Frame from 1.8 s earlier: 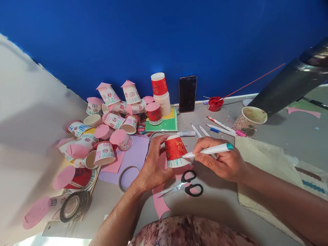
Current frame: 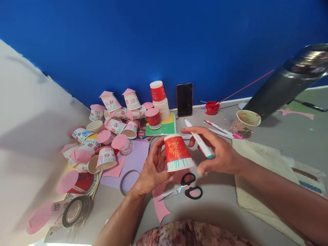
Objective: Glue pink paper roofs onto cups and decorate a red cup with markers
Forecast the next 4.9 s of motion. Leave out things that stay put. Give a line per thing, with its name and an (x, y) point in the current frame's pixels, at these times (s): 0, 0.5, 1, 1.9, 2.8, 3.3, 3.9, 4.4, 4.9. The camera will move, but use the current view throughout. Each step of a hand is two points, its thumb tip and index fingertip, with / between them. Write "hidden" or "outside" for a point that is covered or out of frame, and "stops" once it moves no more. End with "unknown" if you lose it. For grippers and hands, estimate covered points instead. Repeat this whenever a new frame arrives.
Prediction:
white marker with teal end: (199, 139) (189, 146) (208, 162) (211, 155) (216, 148) (217, 145) (219, 144) (215, 151) (214, 156)
right hand: (195, 173)/(185, 133) (187, 180)/(178, 140) (192, 164)/(191, 166) (195, 159)/(197, 164) (202, 148)/(204, 155) (203, 146)/(206, 156) (205, 145)/(207, 155) (200, 154)/(202, 161) (198, 158)/(201, 165)

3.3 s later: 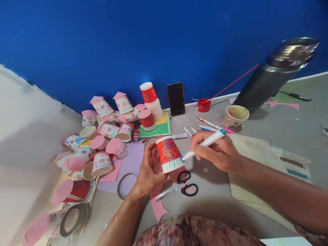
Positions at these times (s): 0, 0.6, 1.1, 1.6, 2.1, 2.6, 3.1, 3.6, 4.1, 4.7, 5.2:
red paper cup with white rim: (170, 154) (171, 155) (172, 155) (173, 157) (172, 158) (170, 159) (169, 160) (169, 162) (169, 161) (171, 163) (173, 152)
white marker with teal end: (205, 143) (205, 142) (201, 150) (201, 155) (197, 158) (194, 158) (195, 160) (193, 161) (192, 162) (176, 152) (180, 146)
left hand: (175, 171)/(159, 142) (176, 172)/(160, 143) (175, 173)/(161, 144) (176, 176)/(163, 145) (174, 176)/(164, 145) (180, 174)/(166, 145) (184, 177)/(167, 146) (183, 176)/(167, 146) (184, 175)/(167, 145) (185, 176)/(166, 145) (175, 176)/(159, 140)
right hand: (191, 146)/(196, 154) (192, 145)/(196, 154) (189, 153)/(192, 159) (188, 158)/(192, 164) (186, 161)/(189, 165) (185, 159)/(186, 164) (185, 162)/(187, 166) (183, 163)/(187, 168) (184, 163)/(187, 168) (181, 177)/(167, 149) (188, 174)/(176, 135)

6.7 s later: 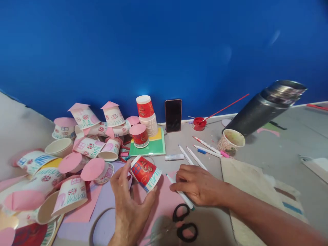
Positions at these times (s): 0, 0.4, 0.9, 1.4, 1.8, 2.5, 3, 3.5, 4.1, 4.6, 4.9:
red paper cup with white rim: (146, 174) (150, 175) (151, 172) (150, 172) (150, 174) (151, 172) (153, 174) (152, 179) (155, 182) stops
white marker with blue end: (186, 155) (186, 155) (186, 155) (186, 155) (186, 155) (186, 155) (188, 152) (195, 185) (187, 206) (191, 202) (189, 201)
left hand: (153, 181)/(131, 161) (157, 183)/(135, 163) (158, 182)/(137, 162) (159, 181)/(135, 161) (153, 185)/(135, 161) (156, 183)/(136, 161) (155, 189)/(140, 163) (156, 190)/(146, 165) (158, 193)/(150, 166) (161, 191)/(148, 165) (161, 191)/(148, 165)
right hand: (181, 186)/(171, 189) (194, 155)/(196, 158) (191, 163)/(190, 158) (198, 148)/(199, 148) (200, 151)/(204, 154) (191, 165)/(191, 159) (193, 166)/(183, 161) (190, 185)/(190, 186) (183, 206)/(177, 211) (186, 202)/(179, 206) (186, 200)/(179, 205)

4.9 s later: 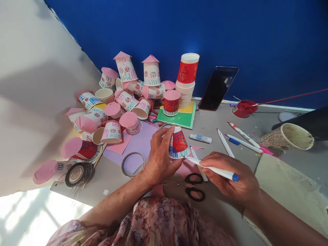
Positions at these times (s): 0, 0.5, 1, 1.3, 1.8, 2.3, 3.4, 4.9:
red paper cup with white rim: (179, 143) (180, 143) (180, 143) (181, 143) (182, 142) (183, 142) (183, 142) (187, 149)
white marker with blue end: (212, 168) (217, 167) (221, 165) (220, 164) (225, 163) (227, 161) (235, 156) (213, 157)
left hand: (179, 153)/(175, 127) (181, 153)/(175, 126) (181, 153)/(176, 128) (179, 153)/(176, 129) (177, 152)/(176, 129) (176, 153)/(174, 129) (177, 155)/(173, 129) (191, 166)/(179, 132)
right hand: (206, 167)/(201, 167) (208, 165)/(203, 164) (212, 164)/(207, 164) (213, 162)/(207, 164) (216, 161)/(211, 161) (219, 160)/(213, 160) (227, 152)/(222, 153) (207, 160)/(202, 159)

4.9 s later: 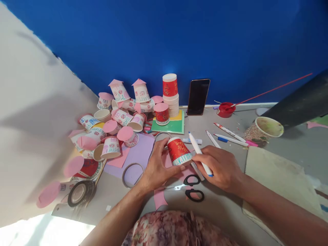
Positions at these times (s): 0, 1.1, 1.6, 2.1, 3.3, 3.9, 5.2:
red paper cup with white rim: (179, 152) (176, 150) (176, 149) (178, 149) (178, 146) stops
white marker with blue end: (200, 154) (211, 165) (212, 163) (215, 161) (224, 151) (223, 150) (230, 145)
left hand: (184, 167)/(171, 138) (184, 163)/(171, 137) (181, 162)/(170, 138) (179, 162)/(169, 138) (176, 161)/(167, 136) (177, 161)/(167, 135) (179, 159)/(166, 134)
right hand: (197, 158)/(192, 158) (203, 165)/(196, 166) (206, 163)/(199, 163) (209, 159)/(202, 160) (216, 150)/(211, 153) (218, 147)/(213, 153) (225, 141)/(219, 148)

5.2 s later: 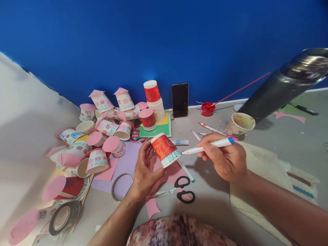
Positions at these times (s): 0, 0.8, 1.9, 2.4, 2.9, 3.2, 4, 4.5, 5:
white marker with blue end: (208, 146) (207, 147) (209, 145) (211, 143) (210, 144) (212, 147) (190, 131) (189, 140) (185, 138)
left hand: (167, 165)/(152, 142) (170, 166)/(154, 141) (169, 167)/(152, 141) (164, 169)/(154, 142) (164, 169)/(154, 141) (163, 172)/(156, 142) (168, 165)/(150, 142) (167, 165)/(150, 142) (157, 170)/(153, 143)
right hand: (203, 142)/(199, 150) (203, 143)/(199, 152) (203, 140)/(200, 150) (208, 139)/(200, 148) (207, 140)/(199, 148) (210, 145)/(200, 151) (191, 145)/(188, 137) (190, 141)/(188, 141) (188, 143)/(186, 145)

